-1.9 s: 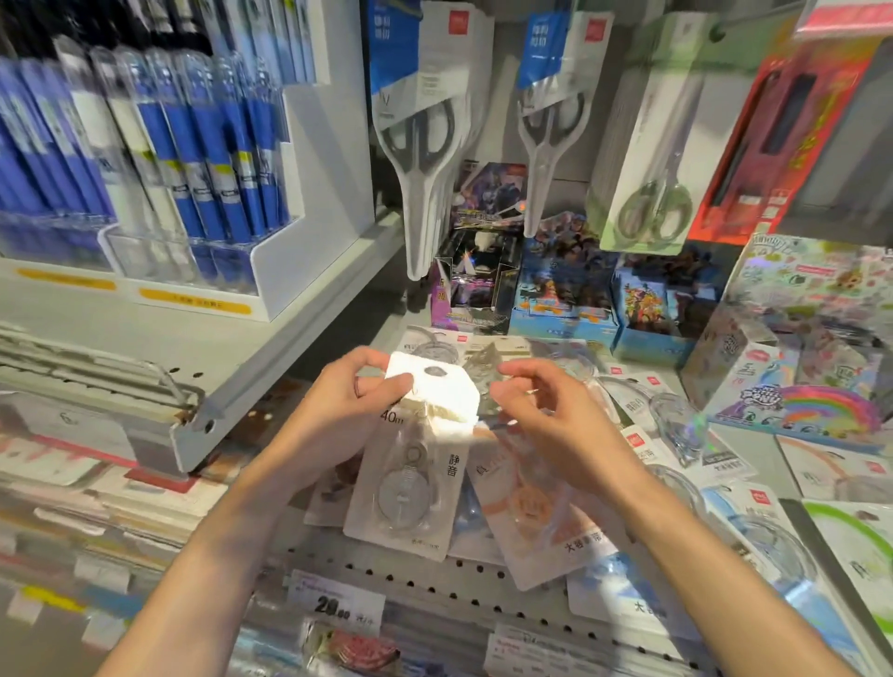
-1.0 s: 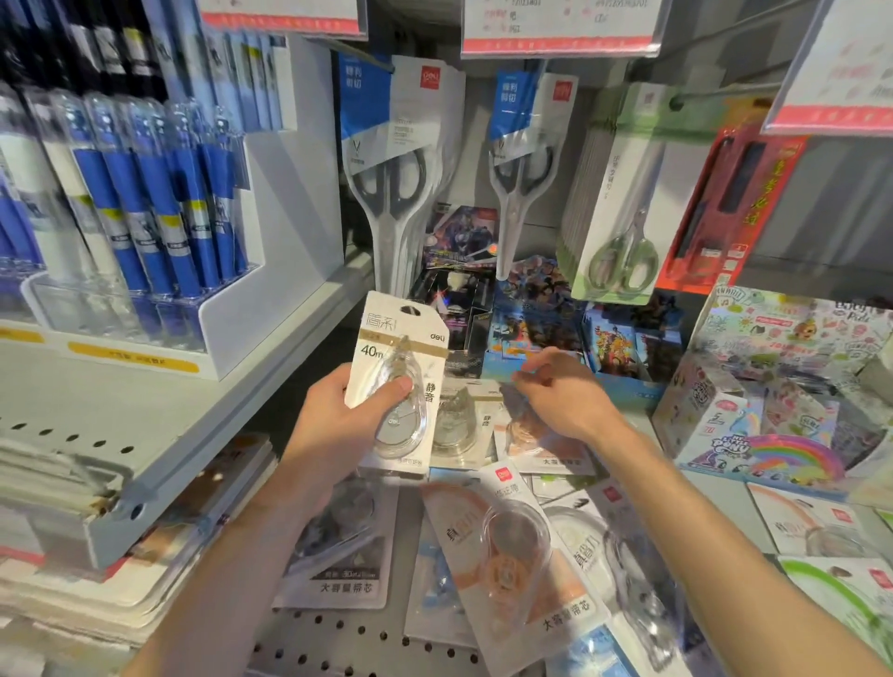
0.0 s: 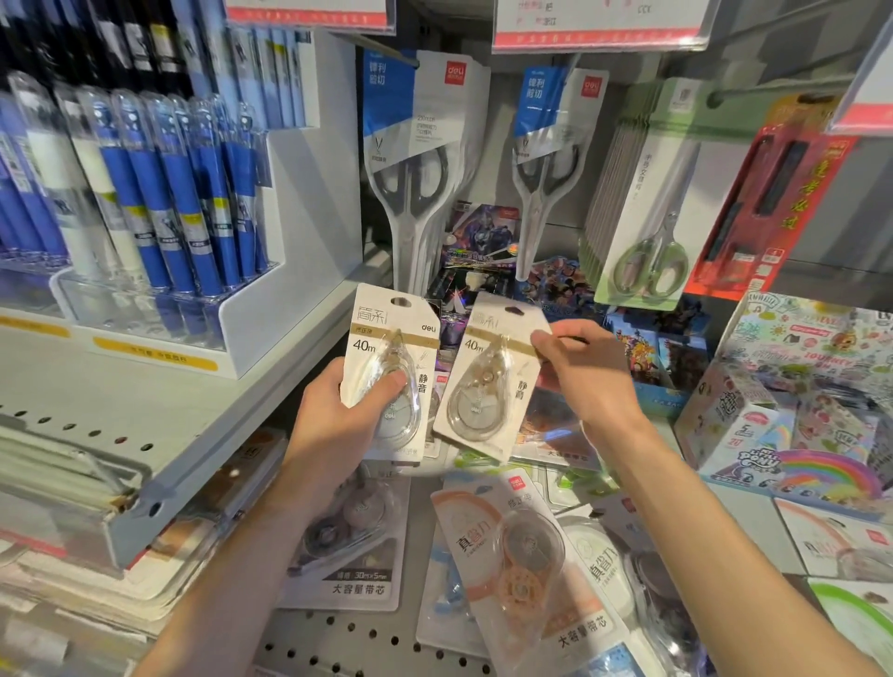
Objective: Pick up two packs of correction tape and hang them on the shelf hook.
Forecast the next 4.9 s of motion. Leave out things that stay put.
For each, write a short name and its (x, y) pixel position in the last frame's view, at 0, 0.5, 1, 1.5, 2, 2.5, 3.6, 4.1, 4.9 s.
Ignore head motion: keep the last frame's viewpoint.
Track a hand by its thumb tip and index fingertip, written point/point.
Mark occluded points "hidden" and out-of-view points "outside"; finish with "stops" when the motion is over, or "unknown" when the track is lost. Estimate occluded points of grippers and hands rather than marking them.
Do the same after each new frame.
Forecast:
cream 40m correction tape pack: (391, 374) (487, 406) (833, 474) hidden outside hidden hidden hidden hidden
cream 40m correction tape pack: (488, 377) (570, 412) outside hidden hidden hidden hidden hidden hidden
left hand: (398, 375)/(392, 365) (516, 414)/(508, 385) (767, 473)/(750, 429) outside outside outside outside outside outside
right hand: (534, 336)/(541, 333) (608, 333)/(613, 335) (878, 519)/(841, 465) outside outside outside unknown

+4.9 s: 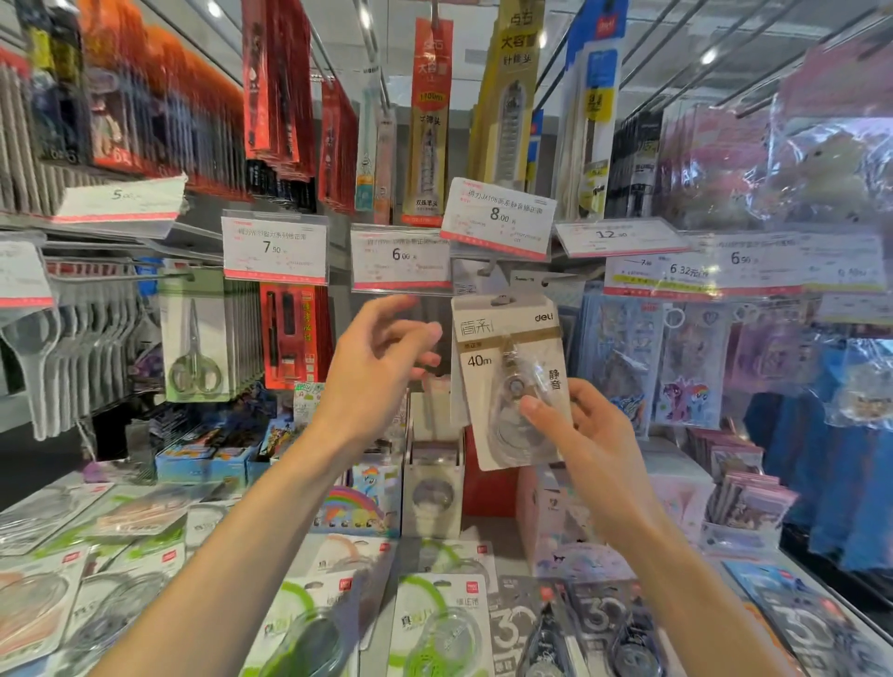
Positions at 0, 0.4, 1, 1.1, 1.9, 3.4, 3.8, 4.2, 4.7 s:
cream 40m correction tape pack: (512, 380) (524, 354) (509, 353) (499, 353) (483, 337) (464, 350) stops
left hand: (432, 325)/(419, 301) (424, 305)/(412, 273) (421, 306)/(412, 274) (422, 309)/(413, 281) (457, 340)/(449, 322) outside outside outside outside
right hand: (524, 398)/(526, 390) (535, 370)/(541, 356) (521, 352)/(535, 339) (507, 352)/(526, 341) (490, 355)/(499, 340) (311, 674)/outside (150, 608)/(121, 628) (85, 504)/(83, 514) (2, 558)/(30, 554)

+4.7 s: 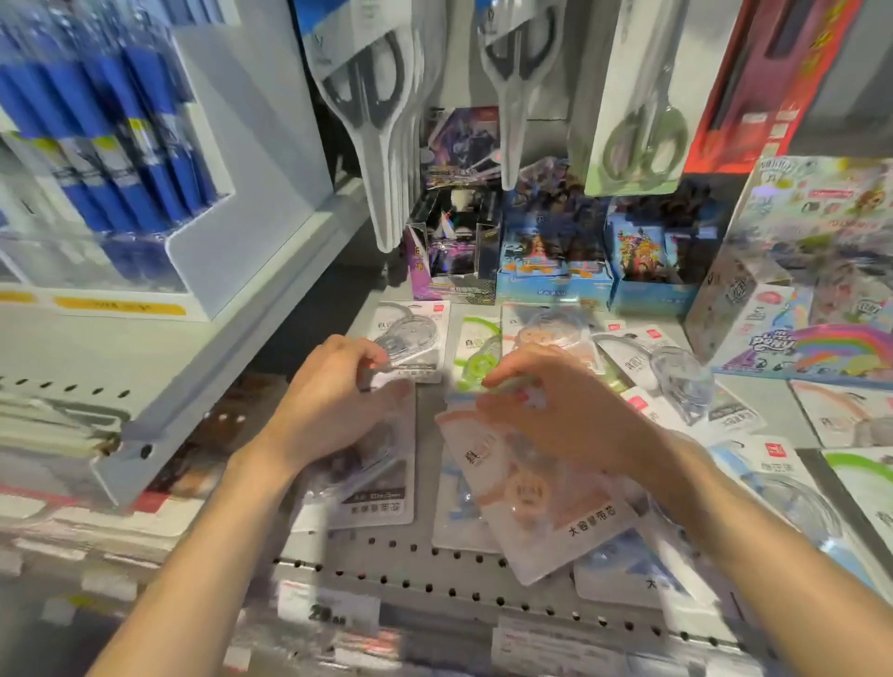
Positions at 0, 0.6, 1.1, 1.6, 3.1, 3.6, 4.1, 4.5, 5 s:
grey and white correction tape pack: (360, 461) (346, 482) (415, 378) (515, 343) (593, 336) outside outside outside outside
grey and white correction tape pack: (407, 339) (407, 339) (410, 339) (412, 339) (482, 303) (682, 289) outside outside outside
left hand: (409, 378)/(392, 373) (404, 483)/(381, 420) (454, 382)/(427, 320) (431, 346)/(399, 307) (483, 297)/(479, 269) (708, 298)/(673, 232) outside outside unknown
right hand: (478, 400)/(487, 392) (477, 392)/(488, 384) (431, 347)/(438, 368) (527, 314)/(530, 321) (576, 338)/(587, 306) outside unknown

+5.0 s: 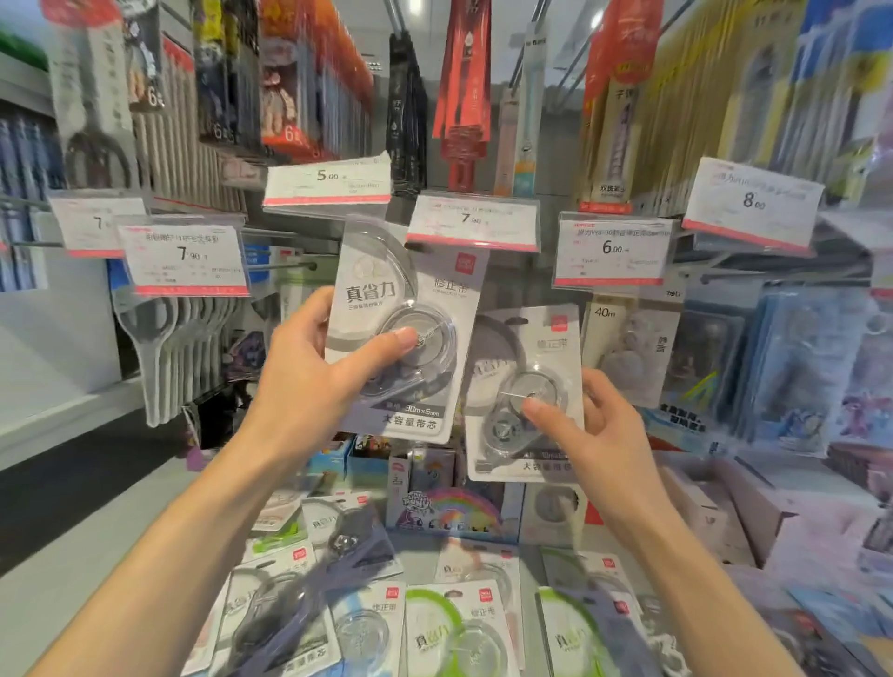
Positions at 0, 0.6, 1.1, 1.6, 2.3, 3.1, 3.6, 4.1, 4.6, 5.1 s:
grey and white correction tape pack: (525, 394) (491, 317) (479, 324) (472, 314) stops
grey and white correction tape pack: (402, 331) (394, 312) (388, 327) (434, 360) (496, 378) (483, 316) (477, 328) (473, 322) (472, 322) (464, 325)
left hand: (410, 333)/(388, 293) (399, 314)/(375, 271) (396, 329)/(373, 290) (436, 357)/(417, 338) (443, 291)/(433, 266) (440, 273)/(430, 244) (437, 295)/(428, 269) (454, 310)/(431, 287) (455, 310)/(440, 294) (382, 388)/(385, 385)
right hand: (525, 406)/(539, 373) (483, 324)/(502, 301) (472, 316)/(496, 309) (501, 366)/(505, 360) (520, 379)/(527, 373) (513, 311)/(531, 302) (495, 320)/(517, 320) (479, 328)/(507, 304) (482, 320)/(512, 319) (535, 430)/(529, 433)

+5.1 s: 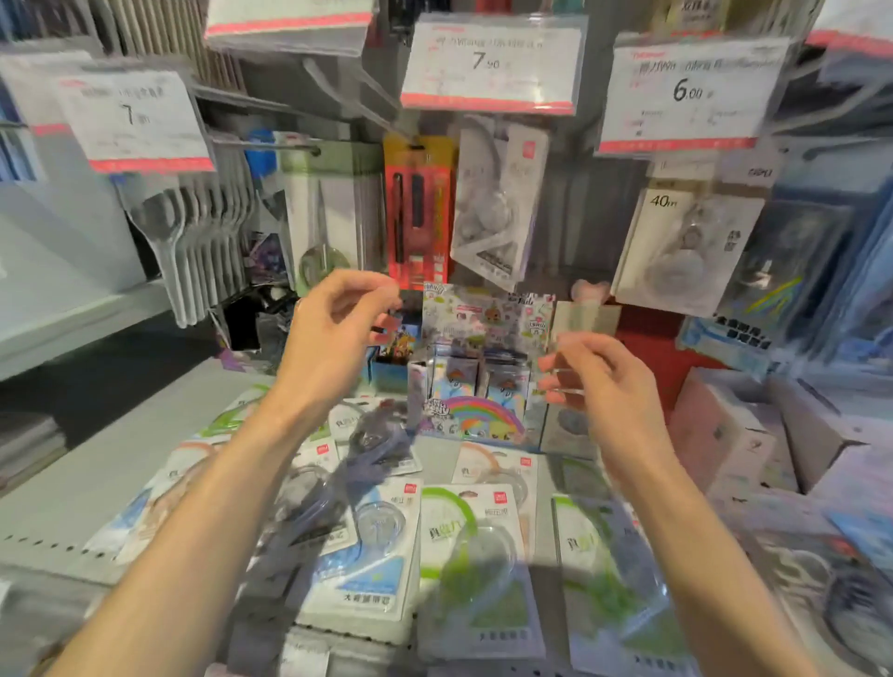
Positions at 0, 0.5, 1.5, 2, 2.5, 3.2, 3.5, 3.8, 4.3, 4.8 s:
orange correction tape pack: (170, 489) (167, 483) (162, 476) (220, 395) (280, 403) (232, 375) (190, 376) (177, 402) (374, 554) (696, 497)
orange correction tape pack: hidden hidden (240, 388) (268, 398) (290, 405) (243, 376) (182, 380) (162, 388) (252, 458) (447, 380)
left hand: (388, 290)/(391, 286) (221, 397)/(223, 397) (214, 423)/(209, 427) (247, 359)/(247, 375) (277, 392)/(258, 402) (214, 355)/(231, 350) (169, 363)/(197, 360) (140, 397)/(162, 372) (222, 477)/(227, 416) (447, 394)/(405, 346)
right hand: (562, 341)/(555, 344) (404, 436)/(394, 447) (226, 431)/(251, 418) (263, 390)/(287, 384) (311, 392)/(335, 398) (273, 366)/(281, 371) (225, 370)/(258, 366) (229, 396)/(258, 382) (430, 526)/(456, 480) (704, 470)/(712, 420)

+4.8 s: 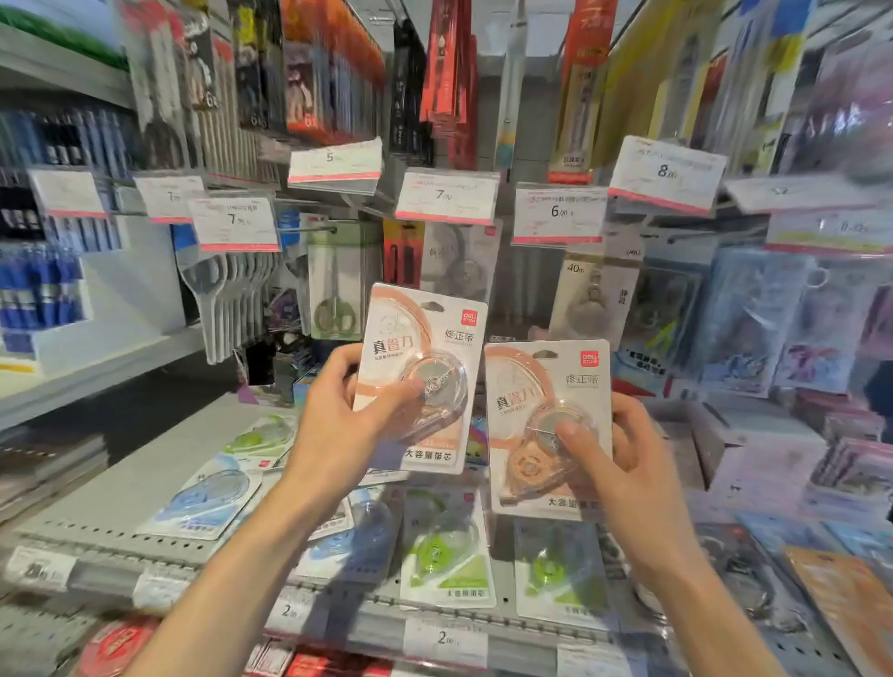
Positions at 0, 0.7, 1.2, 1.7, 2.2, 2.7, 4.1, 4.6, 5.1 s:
orange correction tape pack: (548, 429) (520, 347) (471, 285) (471, 279) (483, 279) (483, 279) hidden hidden hidden
orange correction tape pack: (420, 378) (406, 292) (388, 266) (383, 270) (408, 294) (464, 320) (461, 283) stops
left hand: (419, 385)/(394, 357) (411, 295)/(384, 269) (386, 268)/(359, 239) (379, 275)/(353, 246) (403, 301)/(383, 271) (443, 311)/(434, 290) (414, 219)/(418, 230) (434, 270)/(420, 250) (446, 272)/(430, 250)
right hand: (565, 424)/(576, 399) (528, 342)/(542, 320) (459, 280)/(476, 263) (465, 264)/(483, 250) (499, 290)/(507, 285) (487, 329)/(497, 321) (482, 267)/(500, 266) (467, 283)/(499, 256) (486, 286)/(495, 276)

